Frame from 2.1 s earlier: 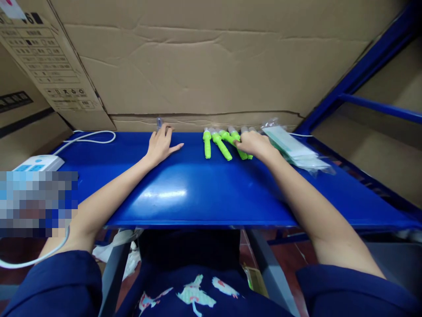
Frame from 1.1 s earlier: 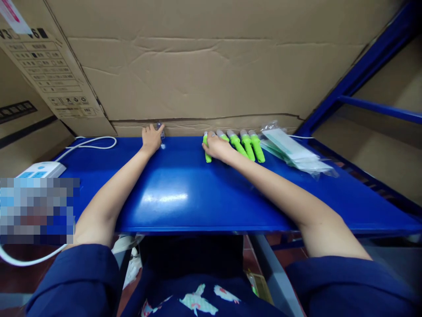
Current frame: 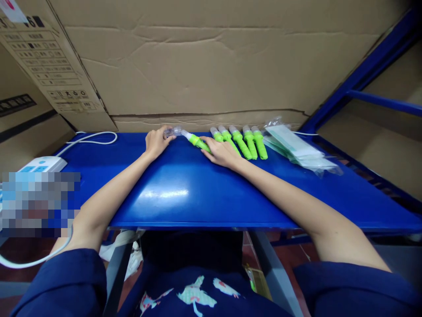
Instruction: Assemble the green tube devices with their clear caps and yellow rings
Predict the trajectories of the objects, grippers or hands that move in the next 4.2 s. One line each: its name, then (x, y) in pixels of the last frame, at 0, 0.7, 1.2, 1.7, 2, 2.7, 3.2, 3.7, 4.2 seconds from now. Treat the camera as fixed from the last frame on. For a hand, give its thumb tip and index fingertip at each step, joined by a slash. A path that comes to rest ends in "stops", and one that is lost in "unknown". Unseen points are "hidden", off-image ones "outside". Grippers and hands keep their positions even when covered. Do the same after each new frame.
green tube device with white tip: (198, 143) (199, 144) (197, 150) (193, 142) (200, 150) (201, 152) (201, 153) (191, 140) (194, 142)
clear plastic cap: (173, 132) (186, 145) (186, 150) (176, 143) (190, 150) (191, 153) (191, 153) (172, 142) (175, 143)
left hand: (174, 136)/(171, 129) (188, 151)/(184, 143) (197, 156)/(186, 147) (185, 148)/(175, 139) (196, 156)/(188, 145) (195, 158)/(191, 147) (198, 158)/(191, 148) (182, 145)/(173, 141) (185, 147)/(175, 143)
right hand: (203, 150)/(200, 138) (208, 144)/(204, 136) (206, 147)/(200, 141) (202, 146)/(203, 133) (195, 154)/(196, 144) (199, 157)/(202, 152) (198, 155)/(201, 153) (209, 143)/(209, 137) (214, 133)/(209, 140)

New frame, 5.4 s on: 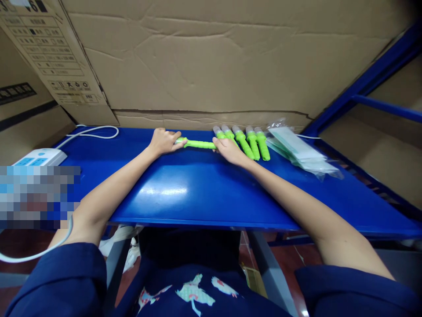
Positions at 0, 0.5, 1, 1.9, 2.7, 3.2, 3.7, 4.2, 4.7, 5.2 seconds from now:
green tube device with white tip: (195, 144) (196, 141) (216, 134) (215, 146) (215, 146) (215, 146) (215, 146) (215, 146) (215, 148) (210, 148)
clear plastic cap: (176, 141) (178, 139) (200, 132) (211, 130) (211, 130) (211, 130) (211, 130) (211, 131) (211, 131) hidden
clear plastic bag with paper insert: hidden hidden hidden (285, 141) (251, 144) (252, 147) (224, 150) (205, 146) (189, 132) (174, 137)
left hand: (185, 141)/(176, 139) (191, 144)/(181, 136) (182, 138)/(182, 124) (180, 138)/(180, 134) (188, 138)/(188, 136) (190, 140)/(190, 139) (194, 138)/(192, 138) (202, 141)/(199, 140) (178, 139)/(179, 126) (179, 135)/(176, 139)
right hand: (212, 137)/(214, 153) (208, 133)/(214, 149) (220, 134)/(220, 131) (273, 136)/(294, 123) (246, 132)/(264, 108) (249, 138)/(261, 131) (238, 137)/(236, 131) (230, 137)/(222, 127) (212, 150)/(222, 154) (219, 147)/(208, 136)

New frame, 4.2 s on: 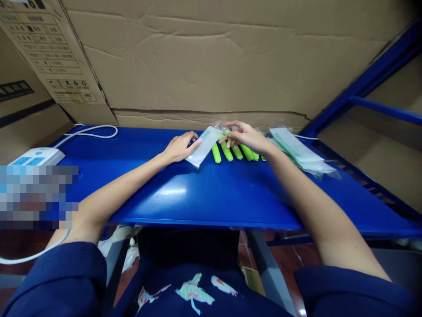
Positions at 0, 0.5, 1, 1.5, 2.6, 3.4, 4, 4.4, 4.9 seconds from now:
green tube device with white tip: (216, 151) (215, 148) (210, 148) (204, 153) (207, 137) (212, 145) (211, 146) (200, 148) (201, 149)
clear plastic cap: (210, 131) (210, 131) hidden hidden hidden hidden hidden (217, 150) (218, 154)
clear plastic bag with paper insert: (204, 146) (188, 132) (173, 136) (168, 139) (164, 141) (164, 142) (165, 142) (170, 143) (172, 144)
left hand: (202, 141)/(199, 140) (178, 139)/(178, 126) (178, 135)/(175, 139) (181, 138)/(179, 141) (180, 144)/(184, 142) (185, 144)/(184, 139) (187, 143)/(187, 143) (188, 159)/(192, 143) (182, 153)/(198, 143)
right hand: (229, 137)/(221, 127) (211, 150)/(221, 154) (218, 147)/(208, 136) (212, 148)/(203, 138) (214, 144)/(213, 138) (217, 150)/(217, 146) (215, 150)/(216, 146) (206, 153)/(210, 146) (205, 150)/(209, 152)

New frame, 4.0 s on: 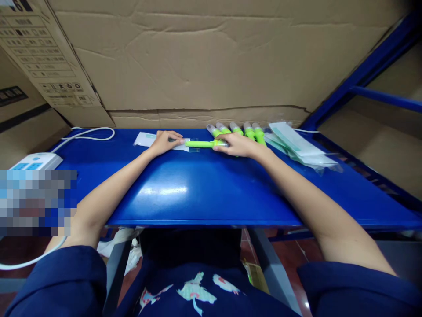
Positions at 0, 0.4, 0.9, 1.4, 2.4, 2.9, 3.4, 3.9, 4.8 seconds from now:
green tube device with white tip: (207, 144) (196, 146) (197, 148) (193, 145) (181, 148) (167, 148) (160, 150) (159, 151) (188, 172)
clear plastic cap: hidden (215, 148) (216, 152) (209, 146) (199, 152) (196, 151) (193, 151) (189, 150) (187, 149)
clear plastic bag with paper insert: (163, 142) (168, 143) (170, 144) (173, 144) (173, 147) (171, 149) (168, 151) (170, 151) (189, 172)
left hand: (184, 142)/(185, 142) (186, 158)/(190, 142) (180, 152)/(196, 141) (187, 146)/(194, 142) (192, 155)/(196, 144) (200, 158)/(202, 153) (195, 149)/(196, 149) (193, 140)/(195, 144) (191, 148)/(186, 150)
right hand: (214, 148)/(214, 143) (205, 151)/(208, 144) (203, 148)/(207, 150) (205, 147)/(205, 141) (204, 152)/(205, 154) (196, 154)/(208, 152) (204, 140)/(204, 148) (207, 151)/(205, 152) (201, 146)/(203, 144)

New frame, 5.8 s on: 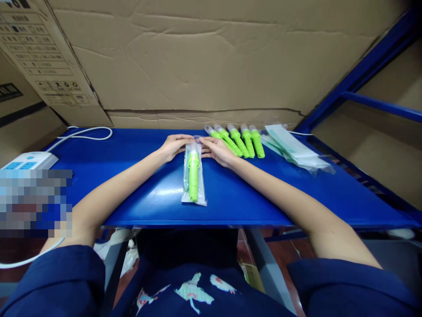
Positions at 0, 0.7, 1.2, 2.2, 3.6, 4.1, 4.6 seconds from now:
green tube device with white tip: (193, 173) (194, 174) (195, 175) (198, 174) (167, 142) (161, 143) (154, 141)
clear plastic cap: (194, 148) (195, 148) (195, 149) (198, 147) (162, 125) (163, 128) (156, 128)
clear plastic bag with paper insert: (194, 174) (194, 175) (195, 176) (199, 175) (168, 143) (160, 143) (154, 142)
clear plastic bag with paper insert: hidden hidden hidden hidden hidden (275, 139) (245, 115)
left hand: (194, 142)/(193, 138) (195, 136)/(196, 142) (199, 144)/(194, 137) (200, 136)/(192, 146) (172, 136)/(163, 122) (162, 136)/(169, 132) (158, 135)/(161, 132)
right hand: (199, 140)/(195, 142) (198, 146)/(198, 142) (196, 139)/(195, 148) (198, 137)/(203, 148) (274, 124)/(283, 118) (272, 136)/(276, 134) (245, 121)/(239, 113)

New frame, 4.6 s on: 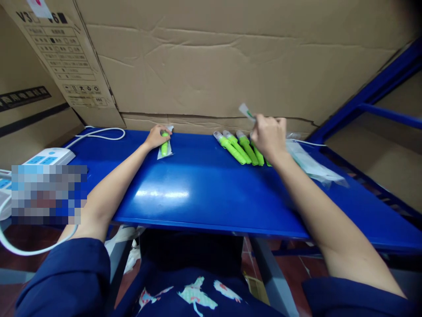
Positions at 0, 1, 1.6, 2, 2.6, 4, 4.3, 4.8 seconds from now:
green tube device with clear cap: (230, 148) (230, 148) (230, 148) (230, 148) (230, 148) (211, 157) (203, 156) (204, 156)
clear plastic bag with paper insert: (256, 122) (212, 148) (193, 141) (189, 137) (177, 153) (166, 154) (166, 153) (173, 146)
left hand: (168, 138)/(171, 135) (201, 126)/(191, 108) (173, 120)/(169, 116) (164, 119)/(156, 115) (207, 155)/(206, 146) (193, 155)/(193, 144) (193, 153)/(192, 152) (194, 154)/(199, 147)
right hand: (256, 128)/(250, 120) (211, 149)/(206, 140) (212, 154)/(213, 154) (213, 146)/(218, 142) (209, 149)/(210, 148) (217, 155)/(209, 145) (211, 158)/(208, 148) (213, 160)/(208, 149)

